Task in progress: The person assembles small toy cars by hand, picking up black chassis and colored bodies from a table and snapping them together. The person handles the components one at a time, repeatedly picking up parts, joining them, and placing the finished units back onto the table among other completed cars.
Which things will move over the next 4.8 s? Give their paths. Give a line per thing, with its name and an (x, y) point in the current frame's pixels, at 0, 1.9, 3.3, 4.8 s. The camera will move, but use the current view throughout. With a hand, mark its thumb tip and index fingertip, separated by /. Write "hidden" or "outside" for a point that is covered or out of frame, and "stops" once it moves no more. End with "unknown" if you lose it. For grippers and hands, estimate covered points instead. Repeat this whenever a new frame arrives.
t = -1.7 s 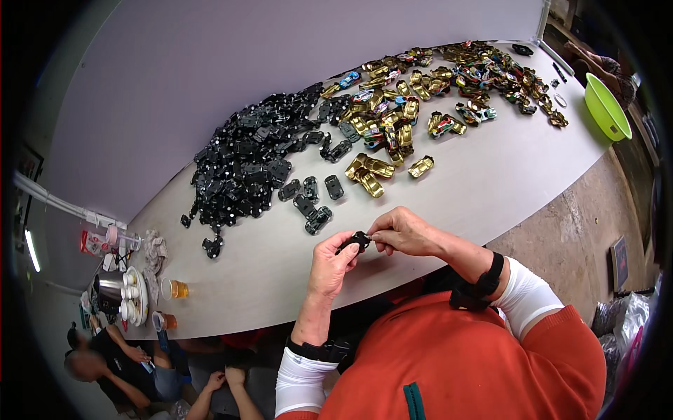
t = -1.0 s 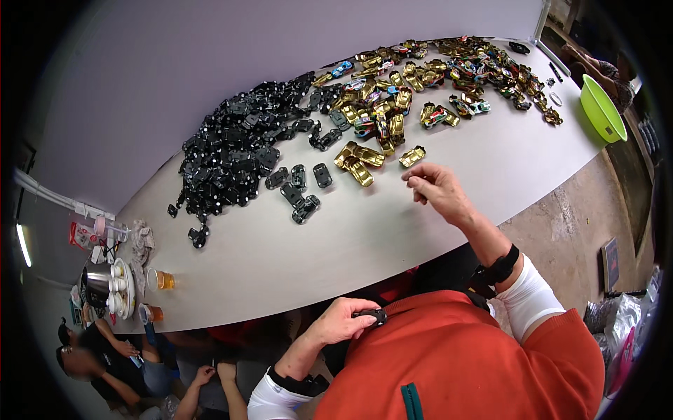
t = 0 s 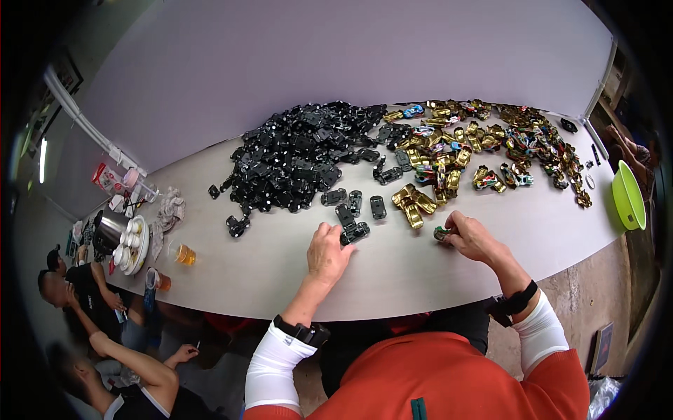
green and gold car body: (444, 233) (403, 251) (425, 251) (408, 255)
black car chassis: (354, 233) (365, 259) (374, 264) (392, 259)
left hand: (352, 246)/(342, 231) (353, 259)/(363, 248) (368, 264)/(371, 254) (389, 266)/(387, 244)
right hand: (450, 235)/(451, 232) (403, 263)/(405, 246) (436, 248)/(425, 245) (407, 267)/(413, 248)

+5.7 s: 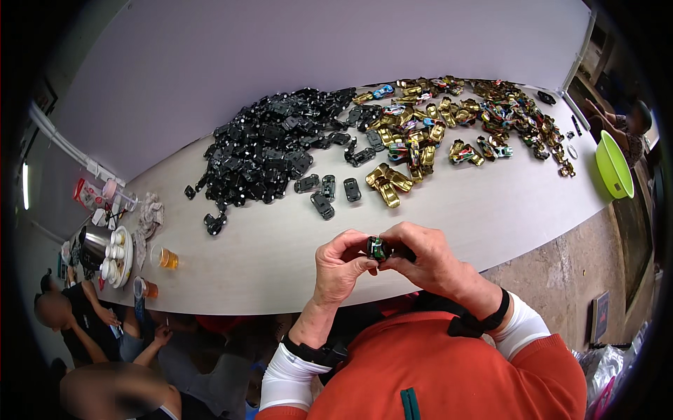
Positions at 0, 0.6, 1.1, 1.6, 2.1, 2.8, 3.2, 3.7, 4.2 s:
green and gold car body: (376, 248) (377, 247) (376, 251) (360, 236) (362, 231) (363, 234) (357, 230) (354, 233) (368, 251)
black car chassis: (371, 250) (373, 250) (372, 251) (354, 240) (357, 237) (357, 240) (351, 235) (355, 242) (363, 256)
small black-handled tool: hidden (401, 252) (389, 227) hidden hidden hidden hidden hidden (389, 243)
left hand: (376, 261)/(372, 239) (379, 261)/(376, 239) (367, 239)/(368, 235) (349, 235)/(351, 229) (362, 234)/(356, 232) (358, 234)/(354, 233) (355, 229)/(350, 227) (356, 235)/(358, 229) (371, 257)/(374, 249)
right hand: (384, 263)/(385, 241) (388, 260)/(386, 243) (377, 244)/(380, 229) (381, 246)/(375, 237) (378, 236)/(376, 231) (383, 242)/(380, 245) (380, 239)/(373, 241) (381, 243)/(382, 245) (380, 254)/(383, 250)

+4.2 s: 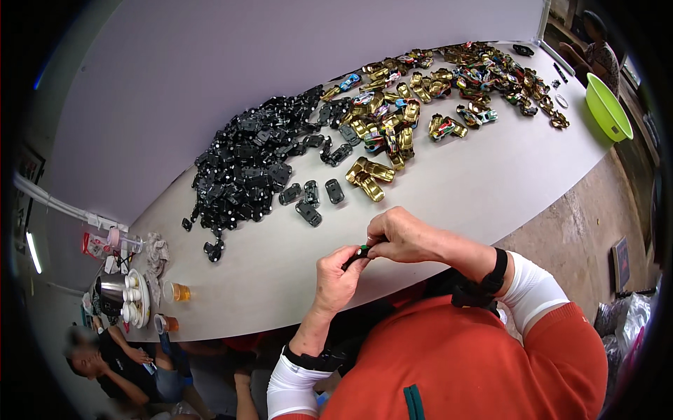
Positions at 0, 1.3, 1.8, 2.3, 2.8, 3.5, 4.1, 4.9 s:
green and gold car body: (360, 252) (392, 321) hidden hidden hidden hidden hidden hidden
black car chassis: (355, 257) (388, 325) hidden hidden hidden hidden hidden hidden
black car chassis: (334, 191) (334, 191) (334, 194) (336, 233) (335, 249) (342, 255) (322, 256) (336, 254)
red, white and gold car body: (368, 184) (368, 184) (368, 184) (368, 184) (377, 184) (375, 233) (357, 232) (347, 246)
small black-handled tool: (380, 239) hidden hidden hidden hidden hidden (379, 214) (371, 241)
left hand: (365, 257)/(366, 248) (391, 322)/(395, 325) (384, 318)/(388, 313) (342, 239)/(332, 223) (333, 249)/(336, 236) (344, 253)/(349, 235) (324, 260)/(326, 239) (350, 263)/(342, 239)
right hand: (372, 252)/(375, 248) (417, 196)/(415, 195) (345, 204)/(342, 193) (355, 219)/(356, 224) (385, 187)/(395, 187) (382, 219)/(386, 235) (359, 232)/(355, 224) (357, 261)/(348, 237)

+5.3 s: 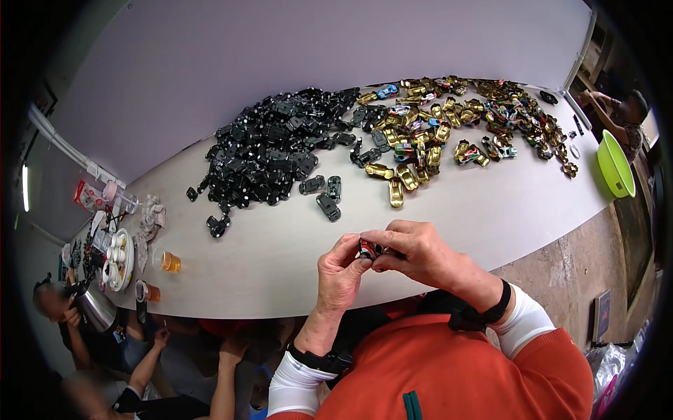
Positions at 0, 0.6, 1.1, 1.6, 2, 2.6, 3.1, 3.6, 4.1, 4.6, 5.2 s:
black car chassis: (365, 251) (366, 260) (358, 246) (352, 244) (350, 247) (353, 249) (360, 244) (364, 257) (365, 260) (367, 260) (390, 315)
red, white and gold car body: (368, 248) (368, 257) (362, 241) (355, 239) (356, 243) (356, 244) (362, 241) (367, 254) (368, 256) (370, 257) (393, 314)
small black-handled tool: (393, 253) (396, 242) (397, 250) (391, 250) (386, 249) (379, 248) (390, 243) hidden hidden hidden (433, 234)
left hand: (372, 263)/(370, 236) (363, 253)/(366, 242) (353, 238)/(348, 237) (345, 232)/(342, 234) (342, 235)/(343, 239) (355, 240)/(343, 243) (364, 238)/(355, 238) (372, 259)/(375, 251) (369, 257)/(374, 252) (369, 259)/(372, 253) (390, 316)/(395, 312)
right hand: (378, 265)/(365, 239) (375, 258)/(377, 237) (379, 254)/(381, 247) (376, 244)/(372, 239) (378, 251)/(367, 249) (379, 252)/(375, 251) (375, 248)/(376, 248) (380, 255)/(379, 251) (390, 251)/(379, 251) (384, 257)/(383, 257) (427, 216)/(421, 222)

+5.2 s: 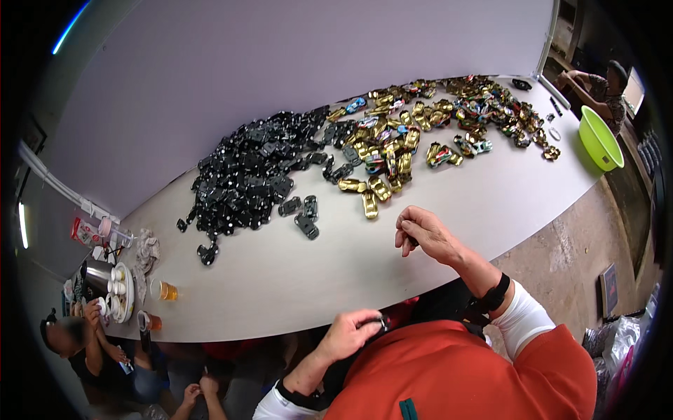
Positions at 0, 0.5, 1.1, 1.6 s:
black car chassis: (306, 226) (306, 226) (331, 247) (328, 260)
small black-handled tool: (411, 240) (389, 246) (360, 253) hidden
left hand: (378, 324)/(384, 320) (386, 333)/(385, 322) (322, 255)/(324, 245) (323, 262)/(322, 249)
right hand: (403, 224)/(398, 230) (336, 238)/(350, 225) (339, 242)/(343, 255) (336, 262)/(346, 272)

